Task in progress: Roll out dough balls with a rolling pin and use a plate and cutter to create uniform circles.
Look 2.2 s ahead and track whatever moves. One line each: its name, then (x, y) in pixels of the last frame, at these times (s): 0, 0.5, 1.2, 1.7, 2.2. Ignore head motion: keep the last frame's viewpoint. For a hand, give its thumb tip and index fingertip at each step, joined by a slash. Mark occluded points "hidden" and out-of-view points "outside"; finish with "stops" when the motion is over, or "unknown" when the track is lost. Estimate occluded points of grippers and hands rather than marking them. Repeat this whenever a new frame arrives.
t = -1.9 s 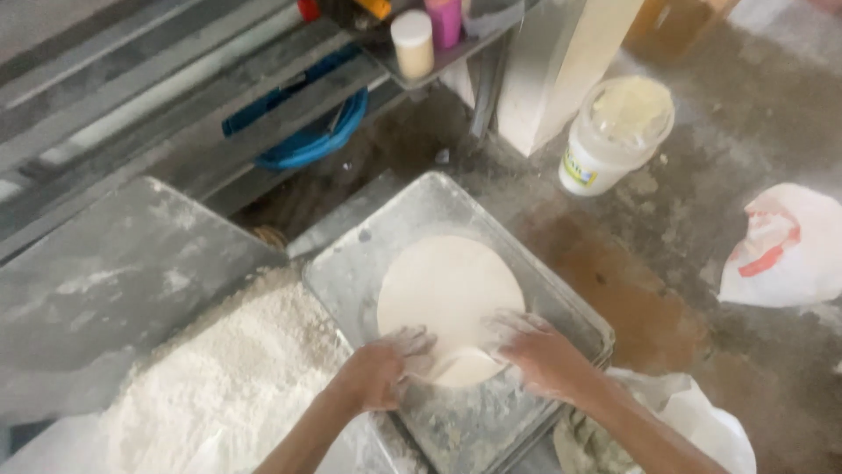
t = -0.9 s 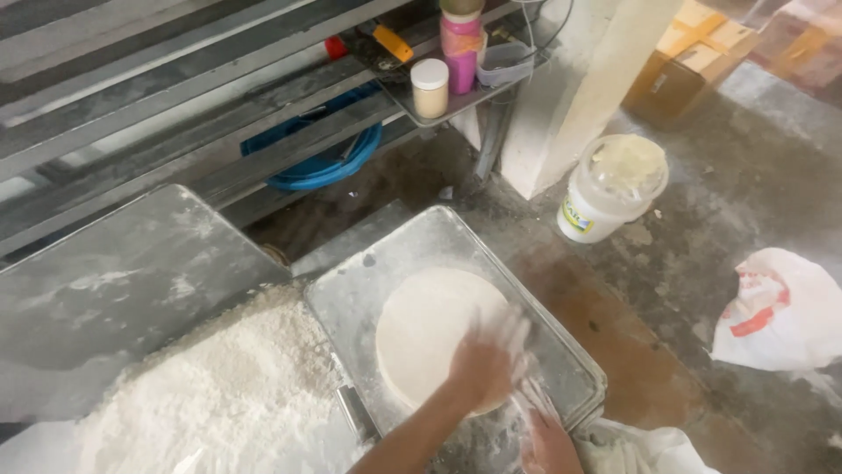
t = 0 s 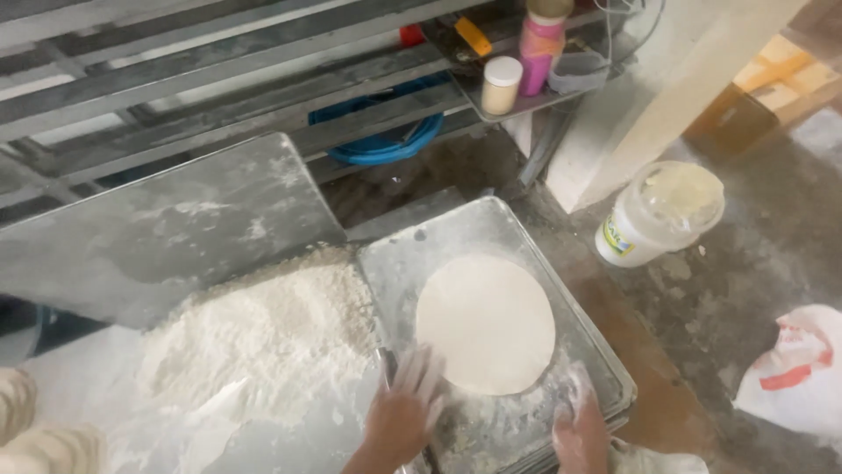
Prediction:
pale dough disc: hidden outside outside outside (212, 472)
steel rolling pin: (389, 382) (389, 382) (389, 382) (389, 382) (457, 449)
left hand: (445, 398)/(435, 357) outside outside outside unknown
right hand: (564, 407)/(573, 368) (476, 350)/(484, 332) outside outside outside

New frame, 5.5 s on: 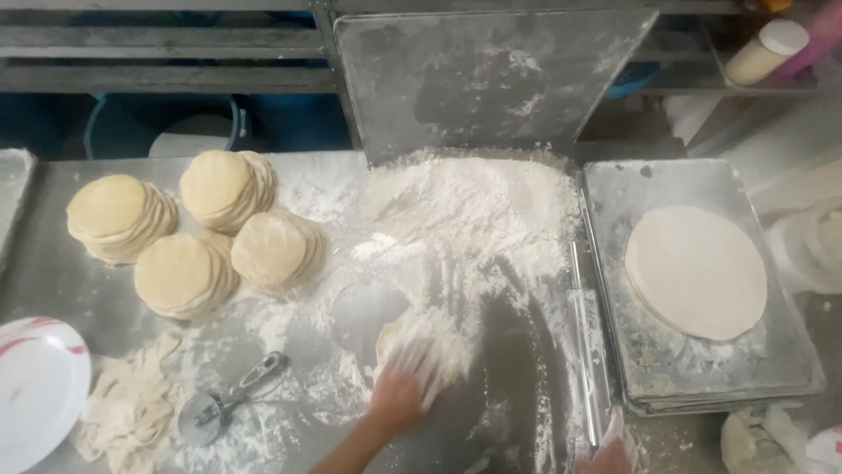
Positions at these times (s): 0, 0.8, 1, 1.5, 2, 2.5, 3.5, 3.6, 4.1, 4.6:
pale dough disc: (414, 348) (426, 357) (428, 365) (459, 398) (449, 361) (449, 361) (449, 361) (449, 361) (449, 361) (456, 379)
steel rolling pin: (587, 358) (602, 356) (606, 355) (561, 367) (437, 430) (448, 385) (472, 313) (447, 381) (456, 427) (581, 378)
left hand: (442, 370)/(439, 348) (415, 337)/(397, 340) (469, 353)/(446, 343) (438, 369)/(427, 351) (338, 383)/(347, 383) (371, 341)/(369, 356) (393, 267)/(384, 277) (374, 326)/(363, 343) (389, 325)/(388, 310) (477, 322)/(474, 315)
right hand: (594, 428)/(621, 409) (597, 425)/(638, 420) (600, 441)/(615, 435) (607, 440)/(610, 439) (534, 420)/(532, 408) (539, 408)/(543, 401) (561, 333)/(561, 342) (542, 411)/(547, 402) unknown

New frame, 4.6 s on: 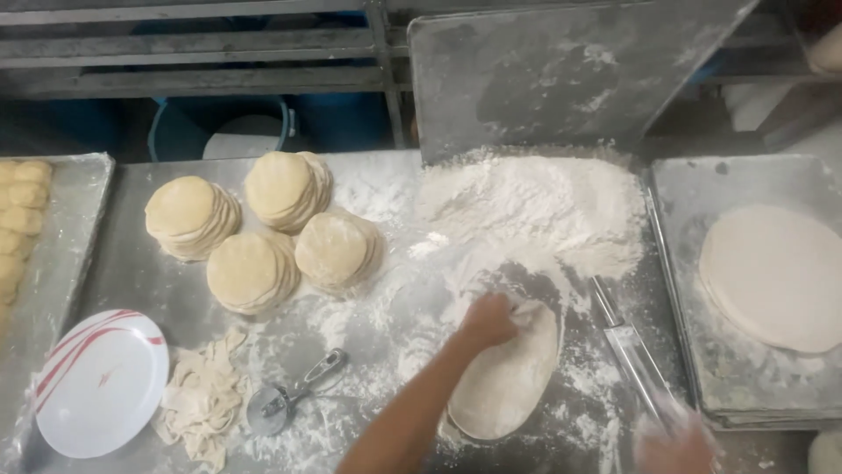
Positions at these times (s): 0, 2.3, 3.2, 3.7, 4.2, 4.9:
steel rolling pin: (641, 375) (659, 406) (481, 398) (490, 367) (479, 382) (446, 453)
left hand: (524, 315)/(520, 308) (496, 408)/(497, 371) (384, 351)/(394, 351) (402, 315)/(400, 323) (395, 325)/(392, 342) (384, 363)/(367, 379)
right hand: (616, 395)/(632, 354) outside (581, 409)/(582, 401) (586, 378)/(590, 369) (571, 386)/(578, 377) outside

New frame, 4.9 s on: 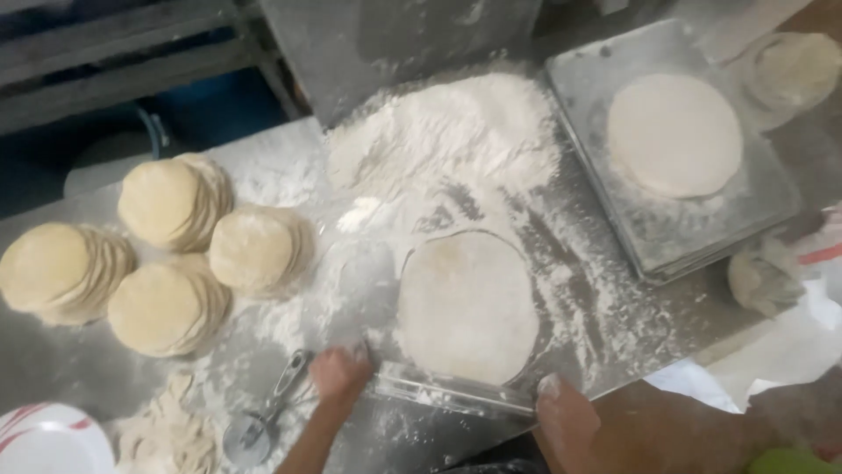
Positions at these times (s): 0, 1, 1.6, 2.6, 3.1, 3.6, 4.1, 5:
pale dough disc: (467, 309) (467, 309) (467, 309) (467, 309) (467, 309) (467, 309) (467, 309) (488, 319)
steel rolling pin: (454, 392) (514, 294) (516, 390) (435, 246) (452, 235) (478, 309) (459, 379) (629, 277)
left hand: (368, 333)/(356, 355) (438, 243)/(433, 247) (413, 367)/(412, 368) (348, 291)/(347, 306) (366, 281)/(369, 281) (380, 313)/(381, 321) (366, 333)/(359, 360) (462, 269)/(448, 272)
right hand: (548, 378)/(551, 377) (602, 331)/(609, 328) (587, 319)/(591, 318) (508, 198)/(512, 190) (521, 190)/(520, 170) (553, 264)/(559, 281) (544, 370)/(545, 354) (560, 276)/(558, 234)

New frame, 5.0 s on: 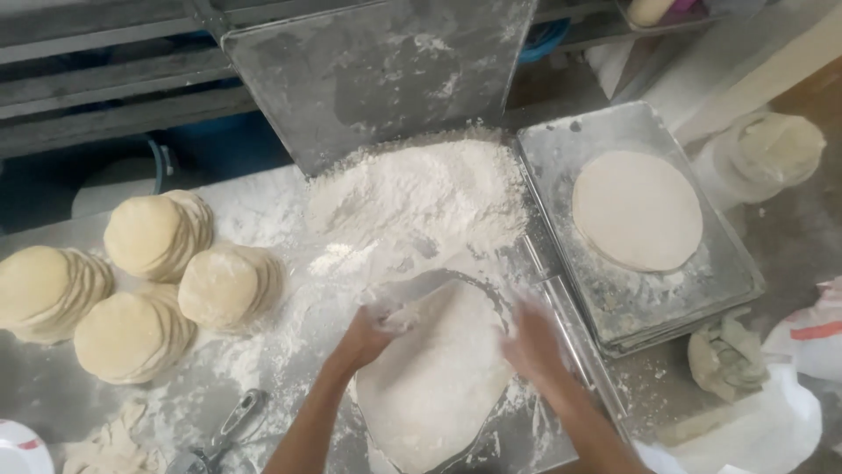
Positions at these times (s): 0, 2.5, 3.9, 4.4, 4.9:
steel rolling pin: (576, 345) hidden (475, 403) (435, 356) (573, 357)
left hand: (409, 323)/(397, 324) (355, 324)/(334, 297) (394, 346)/(390, 358) (343, 334)/(343, 348) (405, 293)/(393, 289)

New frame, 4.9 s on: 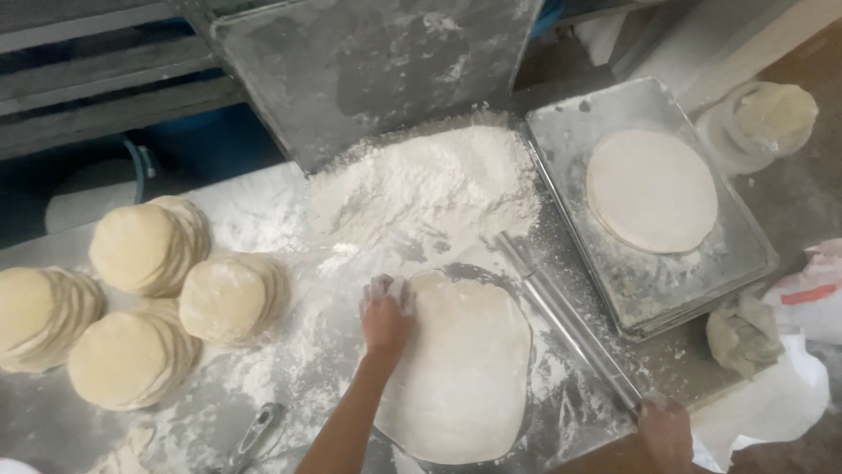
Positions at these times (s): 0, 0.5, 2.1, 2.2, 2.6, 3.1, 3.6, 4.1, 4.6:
pale dough disc: (454, 367) (436, 376) (426, 386) stops
steel rolling pin: (581, 341) (589, 313) stops
white plate with red stripes: (16, 467) (16, 467) hidden hidden (376, 398) (428, 378) (428, 373) (427, 366) (434, 372)
metal wheel cutter: (255, 437) (255, 437) (246, 469) (336, 437) (549, 439) (586, 440) outside (495, 472) outside
left hand: (410, 293)/(397, 289) (407, 333)/(405, 330) unknown
right hand: (641, 403)/(644, 399) (490, 316)/(483, 277) outside/(284, 465) (340, 473)/(336, 444) (530, 457)/(530, 452) outside outside outside outside

